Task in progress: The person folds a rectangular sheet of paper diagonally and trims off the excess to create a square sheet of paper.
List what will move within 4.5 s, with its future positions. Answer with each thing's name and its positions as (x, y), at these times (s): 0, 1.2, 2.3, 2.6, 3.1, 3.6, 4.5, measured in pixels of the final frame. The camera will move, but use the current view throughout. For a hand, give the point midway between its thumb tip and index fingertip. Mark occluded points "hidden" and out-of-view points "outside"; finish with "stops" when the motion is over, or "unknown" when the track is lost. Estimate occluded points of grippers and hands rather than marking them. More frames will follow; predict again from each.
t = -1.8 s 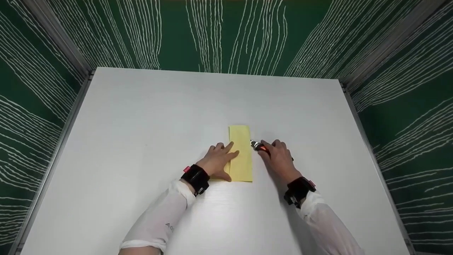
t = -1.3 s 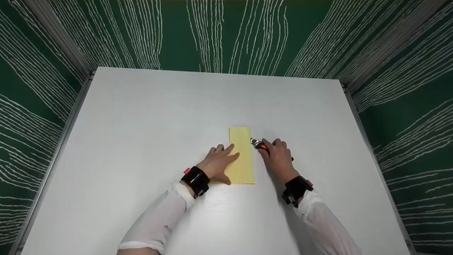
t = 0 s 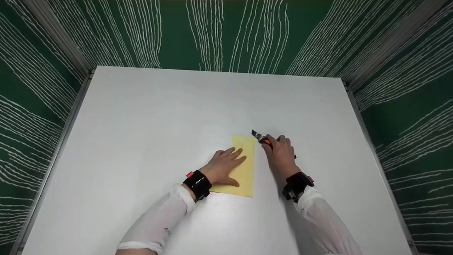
black and orange utility knife: (270, 143) (287, 143) stops
narrow yellow paper strip: hidden (236, 153) (239, 150) (243, 148) (263, 144) (266, 147) (269, 144)
square yellow paper sheet with diagonal crease: hidden (223, 170) (221, 165) (222, 164) (224, 149) stops
right hand: (273, 139) (279, 135) (255, 150) (259, 147) (279, 140) (283, 141) (274, 141)

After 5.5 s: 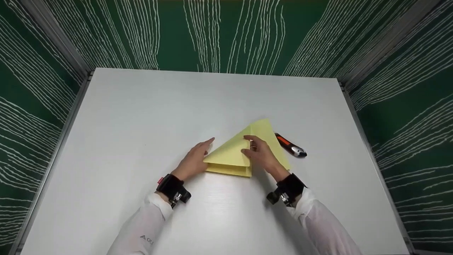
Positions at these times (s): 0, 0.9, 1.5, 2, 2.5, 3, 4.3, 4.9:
square yellow paper sheet with diagonal crease: (233, 154) (226, 144) (222, 148) (221, 149) (221, 152) stops
left hand: (218, 150) (220, 144) (218, 151) (221, 159) (223, 163) (221, 158) (217, 160) (221, 155)
right hand: (252, 142) (253, 140) (250, 149) (252, 151) (240, 151) (237, 147) (241, 138) (241, 138)

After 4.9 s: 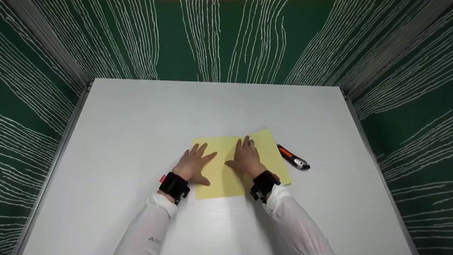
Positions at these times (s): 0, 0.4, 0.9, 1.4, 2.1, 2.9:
right hand: (242, 150) (242, 156) (238, 164) (239, 164) (240, 164) (242, 159)

